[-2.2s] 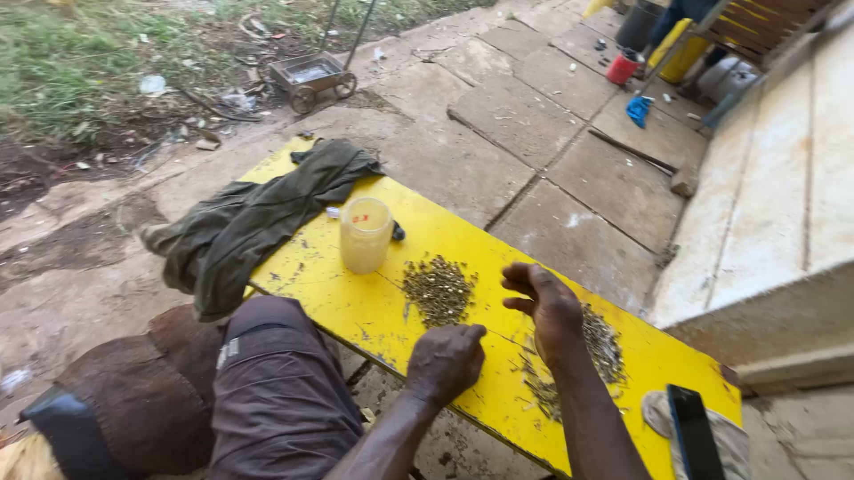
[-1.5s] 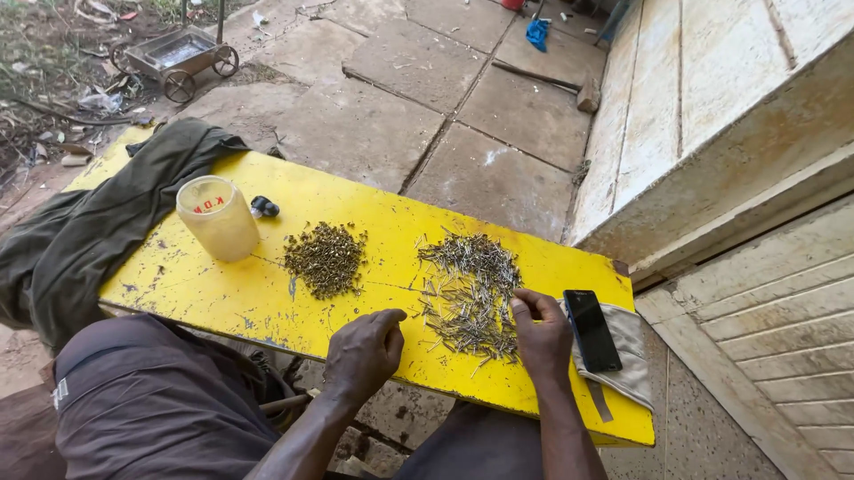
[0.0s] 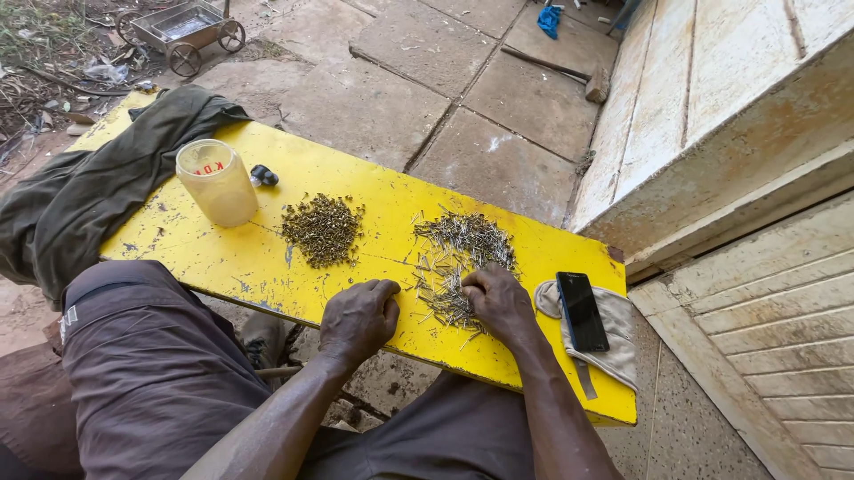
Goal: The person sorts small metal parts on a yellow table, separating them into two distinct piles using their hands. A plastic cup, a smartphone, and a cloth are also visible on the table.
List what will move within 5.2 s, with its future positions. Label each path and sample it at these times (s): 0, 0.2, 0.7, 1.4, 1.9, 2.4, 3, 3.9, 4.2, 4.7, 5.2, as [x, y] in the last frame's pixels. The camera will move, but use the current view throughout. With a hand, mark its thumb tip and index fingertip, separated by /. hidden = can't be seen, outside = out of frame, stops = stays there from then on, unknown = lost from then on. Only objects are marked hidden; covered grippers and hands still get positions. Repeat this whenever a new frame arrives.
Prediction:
right hand: [467, 286]/[463, 284] [483, 283]/[479, 280] [499, 287]/[497, 266] [490, 286]/[486, 267] [507, 280]/[496, 269] [483, 281]/[483, 282] [500, 276]/[492, 265] [472, 280]/[467, 274] [504, 275]/[498, 261] [474, 283]/[462, 279] [467, 282]/[461, 281]

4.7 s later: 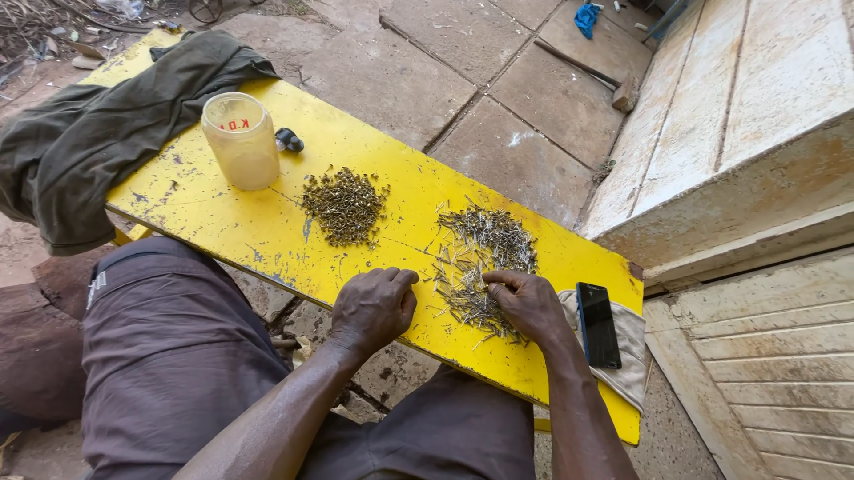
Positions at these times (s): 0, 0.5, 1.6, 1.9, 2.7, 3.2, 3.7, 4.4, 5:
right hand: [496, 284]/[484, 278] [489, 282]/[482, 279] [525, 276]/[519, 269] [515, 274]/[504, 264] [490, 288]/[484, 282] [480, 282]/[478, 282] [522, 286]/[517, 274] [475, 292]/[473, 289] [483, 296]/[476, 289]

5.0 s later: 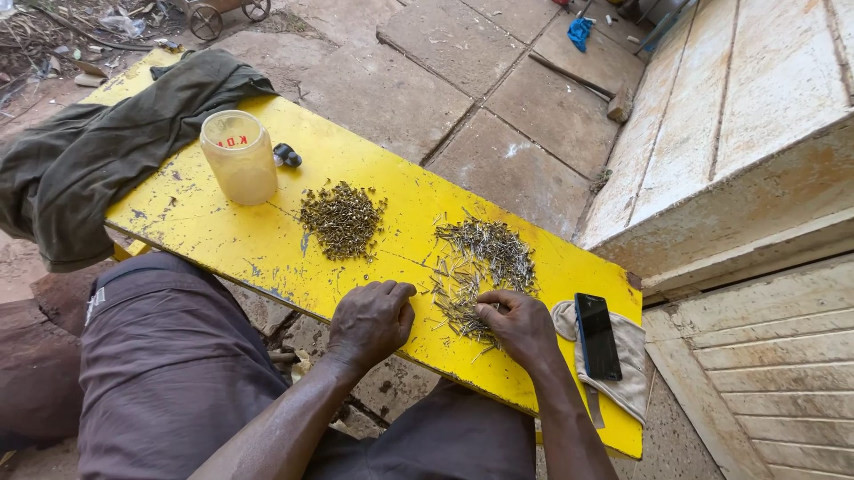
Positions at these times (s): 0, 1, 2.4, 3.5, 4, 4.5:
right hand: [481, 308]/[474, 301] [490, 317]/[486, 306] [531, 283]/[515, 283] [518, 311]/[511, 309] [517, 314]/[506, 302] [497, 290]/[496, 289]

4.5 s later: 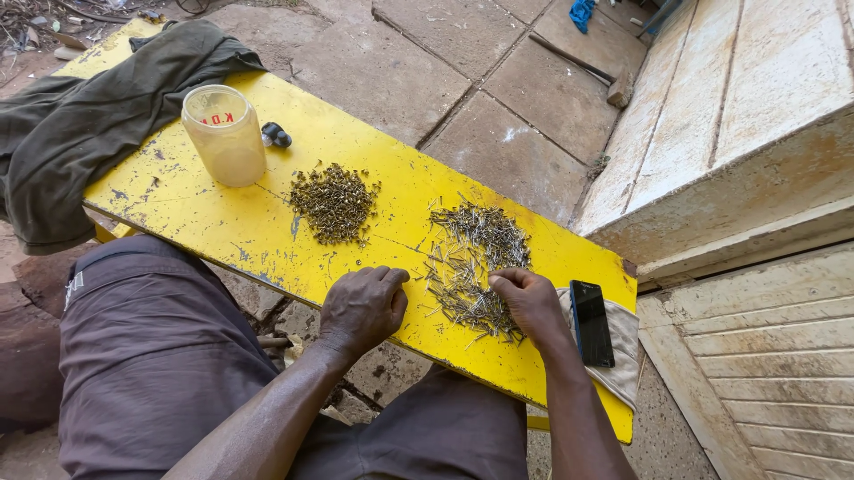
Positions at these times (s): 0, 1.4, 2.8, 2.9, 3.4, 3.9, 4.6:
right hand: [491, 278]/[490, 276] [472, 291]/[467, 284] [508, 288]/[501, 287] [511, 290]/[504, 291] [494, 309]/[489, 300] [500, 314]/[496, 304] [520, 295]/[511, 297]

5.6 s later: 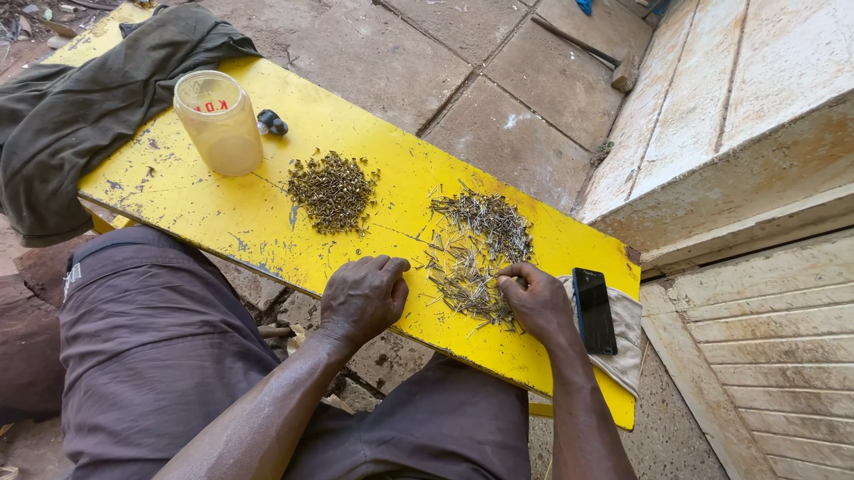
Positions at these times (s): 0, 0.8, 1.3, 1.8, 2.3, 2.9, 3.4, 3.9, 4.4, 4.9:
bunch of small brass rivets: hidden [520, 270] [383, 200] hidden hidden hidden hidden hidden hidden hidden
right hand: [503, 282]/[499, 279] [523, 274]/[519, 267] [388, 191]/[386, 189] [411, 141]/[389, 152] [537, 268]/[537, 257] [493, 263]/[496, 257] [518, 265]/[517, 254] [507, 257]/[506, 251] [529, 250]/[525, 244] [525, 250]/[511, 242]

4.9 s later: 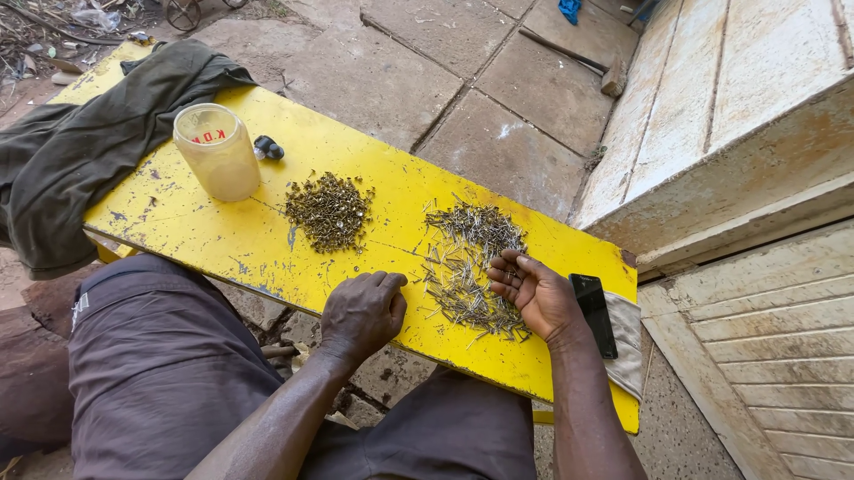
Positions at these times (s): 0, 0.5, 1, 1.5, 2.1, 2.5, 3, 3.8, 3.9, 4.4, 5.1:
right hand: [518, 260]/[505, 253] [509, 278]/[502, 258] [524, 283]/[500, 249] [525, 270]/[516, 243] [488, 271]/[484, 266] [518, 265]/[516, 254] [489, 256]/[481, 251] [489, 265]/[484, 257] [484, 269]/[477, 261] [484, 269]/[480, 266] [543, 265]/[531, 252]

